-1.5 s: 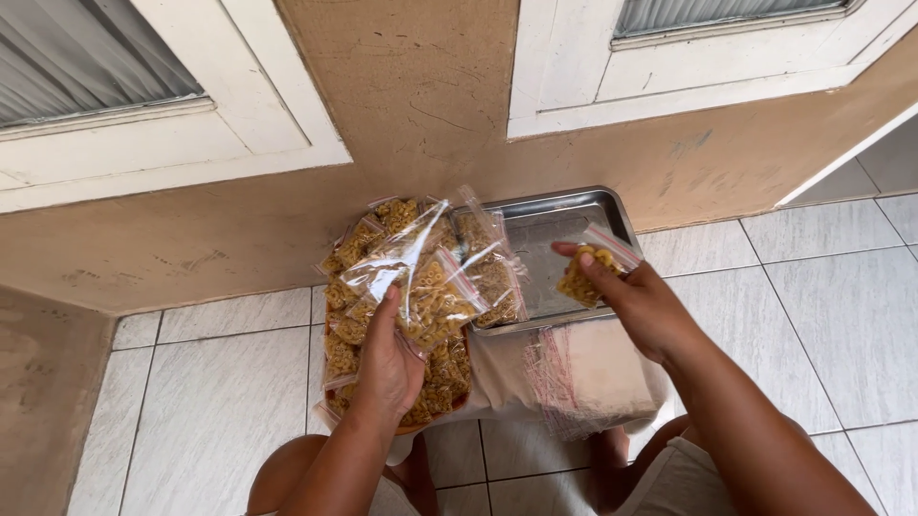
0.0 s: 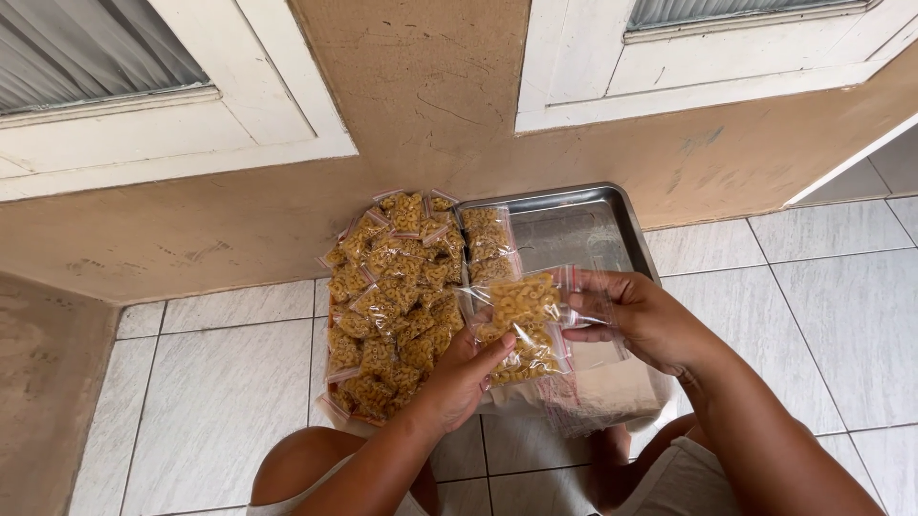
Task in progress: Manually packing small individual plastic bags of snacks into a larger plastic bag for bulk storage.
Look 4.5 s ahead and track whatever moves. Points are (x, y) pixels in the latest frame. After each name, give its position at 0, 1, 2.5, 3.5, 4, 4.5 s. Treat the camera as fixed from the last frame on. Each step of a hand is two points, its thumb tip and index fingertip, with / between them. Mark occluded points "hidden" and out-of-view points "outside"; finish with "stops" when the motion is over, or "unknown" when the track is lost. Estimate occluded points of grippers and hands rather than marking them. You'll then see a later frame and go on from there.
small zip packet of yellow snacks: (525, 300) (512, 314) (492, 312) stops
left hand: (507, 344)/(498, 312) (514, 347)/(524, 332) (501, 336)/(507, 331) (504, 332)/(510, 324) (498, 334)/(511, 330) (491, 323)/(513, 325)
right hand: (576, 302)/(551, 283) (566, 317)/(542, 295) (562, 321)/(552, 299) (557, 325)/(533, 308) (557, 323)/(535, 303) (552, 315)/(537, 300)

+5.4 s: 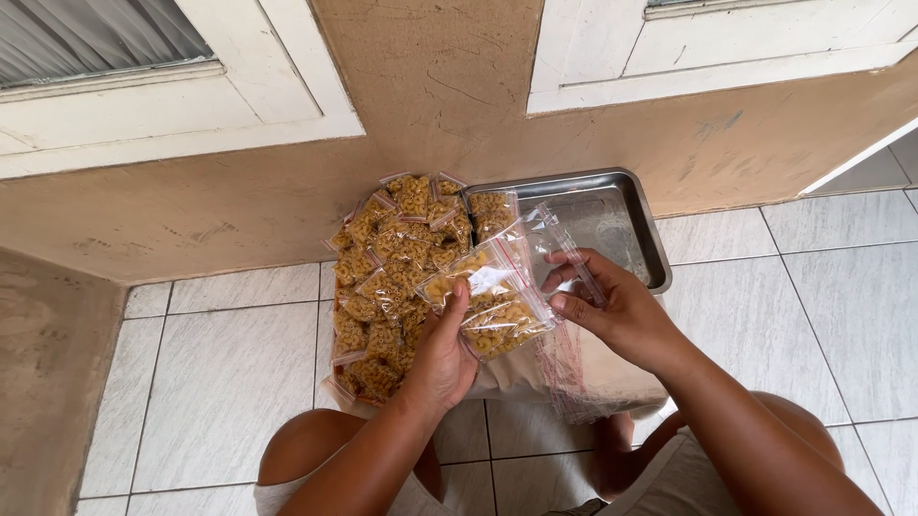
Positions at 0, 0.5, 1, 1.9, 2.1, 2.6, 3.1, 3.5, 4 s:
large clear plastic bag holding snack packets: (502, 284) (486, 274) (480, 274) (534, 268) (539, 267) (531, 287) (531, 297) (527, 284) (533, 275)
left hand: (458, 288)/(483, 275) (453, 285)/(468, 265) (452, 284)/(460, 262) (481, 295)/(479, 263) (487, 297)/(484, 267) (520, 321)/(507, 294) (513, 323)/(506, 313) (509, 322)/(505, 305) (524, 334)/(514, 314)
right hand: (555, 303)/(550, 262) (562, 296)/(550, 257) (537, 323)/(530, 276) (558, 298)/(554, 294) (572, 303)/(571, 279) (546, 320)/(541, 283) (557, 316)/(544, 300) (562, 309)/(552, 291) (554, 311)/(550, 275)

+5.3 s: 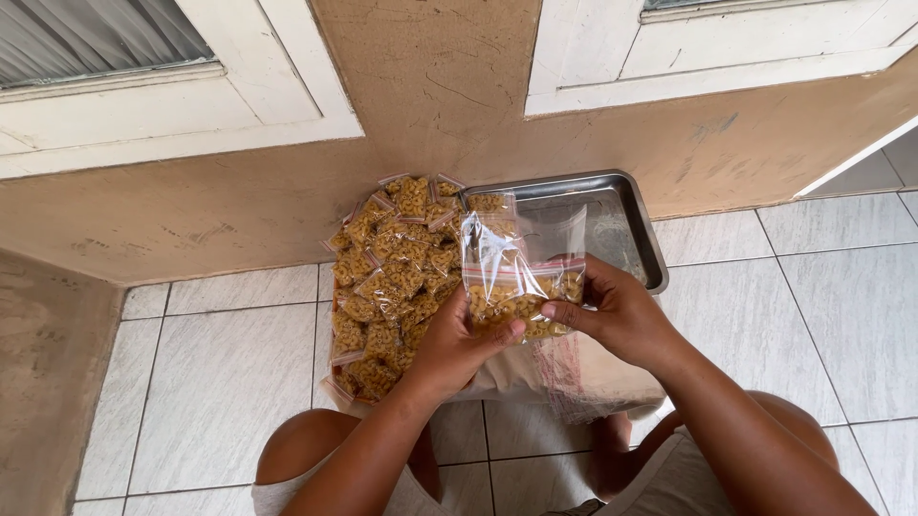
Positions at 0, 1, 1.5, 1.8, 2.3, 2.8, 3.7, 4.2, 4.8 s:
large clear plastic bag holding snack packets: (524, 280) (530, 279) (518, 286) (513, 280) (504, 269) (509, 264) (508, 277) (536, 241) (518, 276)
left hand: (518, 333)/(509, 302) (521, 335)/(507, 310) (506, 316)/(502, 319) (497, 308)/(493, 320) (488, 315)/(486, 306) (510, 313)/(497, 293) (504, 315)/(497, 298) (493, 316)/(511, 290) (458, 274)/(479, 273)
right hand: (547, 315)/(544, 277) (555, 300)/(551, 280) (550, 310)/(544, 286) (545, 305)/(539, 280) (538, 314)/(539, 273) (545, 321)/(545, 275) (544, 317)/(548, 243) (553, 293)/(559, 242) (610, 241)/(588, 236)

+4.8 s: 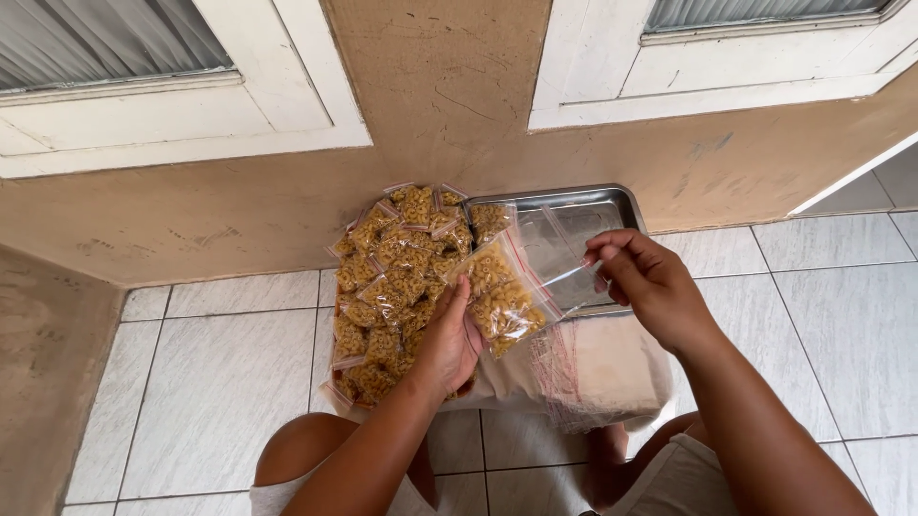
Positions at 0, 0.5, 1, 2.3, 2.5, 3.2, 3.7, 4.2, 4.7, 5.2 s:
large clear plastic bag holding snack packets: (519, 284) (539, 316) (543, 321) (547, 326) (546, 329) (544, 325) (539, 329) (537, 329) (519, 290) (508, 269)
left hand: (461, 280)/(480, 280) (489, 301)/(504, 289) (494, 304)/(508, 291) (498, 303)/(514, 294) (494, 304)/(513, 298) (525, 348)/(510, 306) (532, 351)/(517, 298) (499, 318)/(502, 284) (476, 308)/(471, 283) (464, 300)/(460, 281)
right hand: (608, 250)/(588, 245) (574, 313)/(566, 286) (570, 309)/(565, 314) (568, 308)/(567, 311) (562, 320)/(563, 322) (573, 317)/(565, 293) (580, 317)/(565, 308) (572, 329)/(559, 306) (661, 255)/(592, 238) (527, 303)/(533, 280)

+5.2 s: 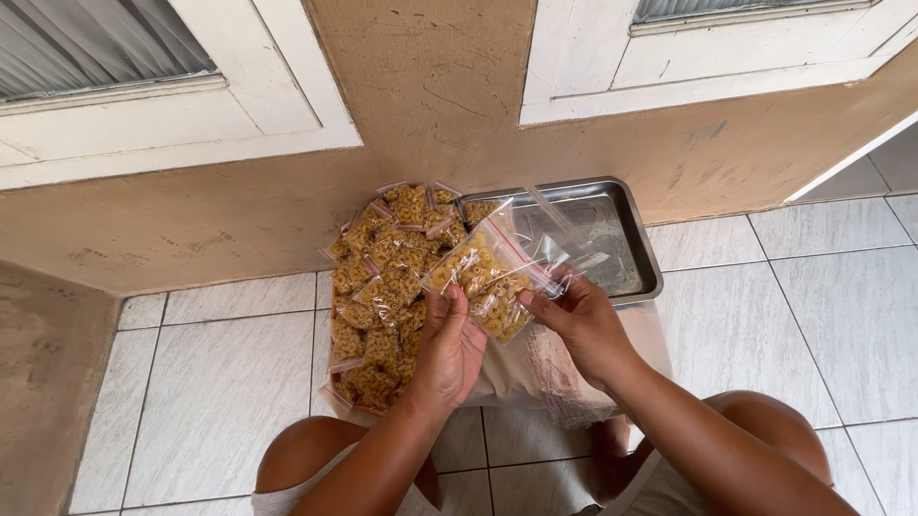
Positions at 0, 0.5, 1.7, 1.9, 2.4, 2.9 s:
large clear plastic bag holding snack packets: (502, 268) (542, 282) (530, 293) (526, 300) (512, 293) (520, 283)
left hand: (458, 299)/(454, 281) (533, 354)/(519, 317) (472, 299)/(501, 272) (471, 291)/(492, 275) (453, 297)/(425, 246) (467, 305)/(472, 272)
right hand: (521, 302)/(527, 278) (575, 289)/(566, 291) (572, 285)/(556, 285) (574, 278)/(553, 276) (570, 274)/(558, 270) (581, 270)/(571, 251)

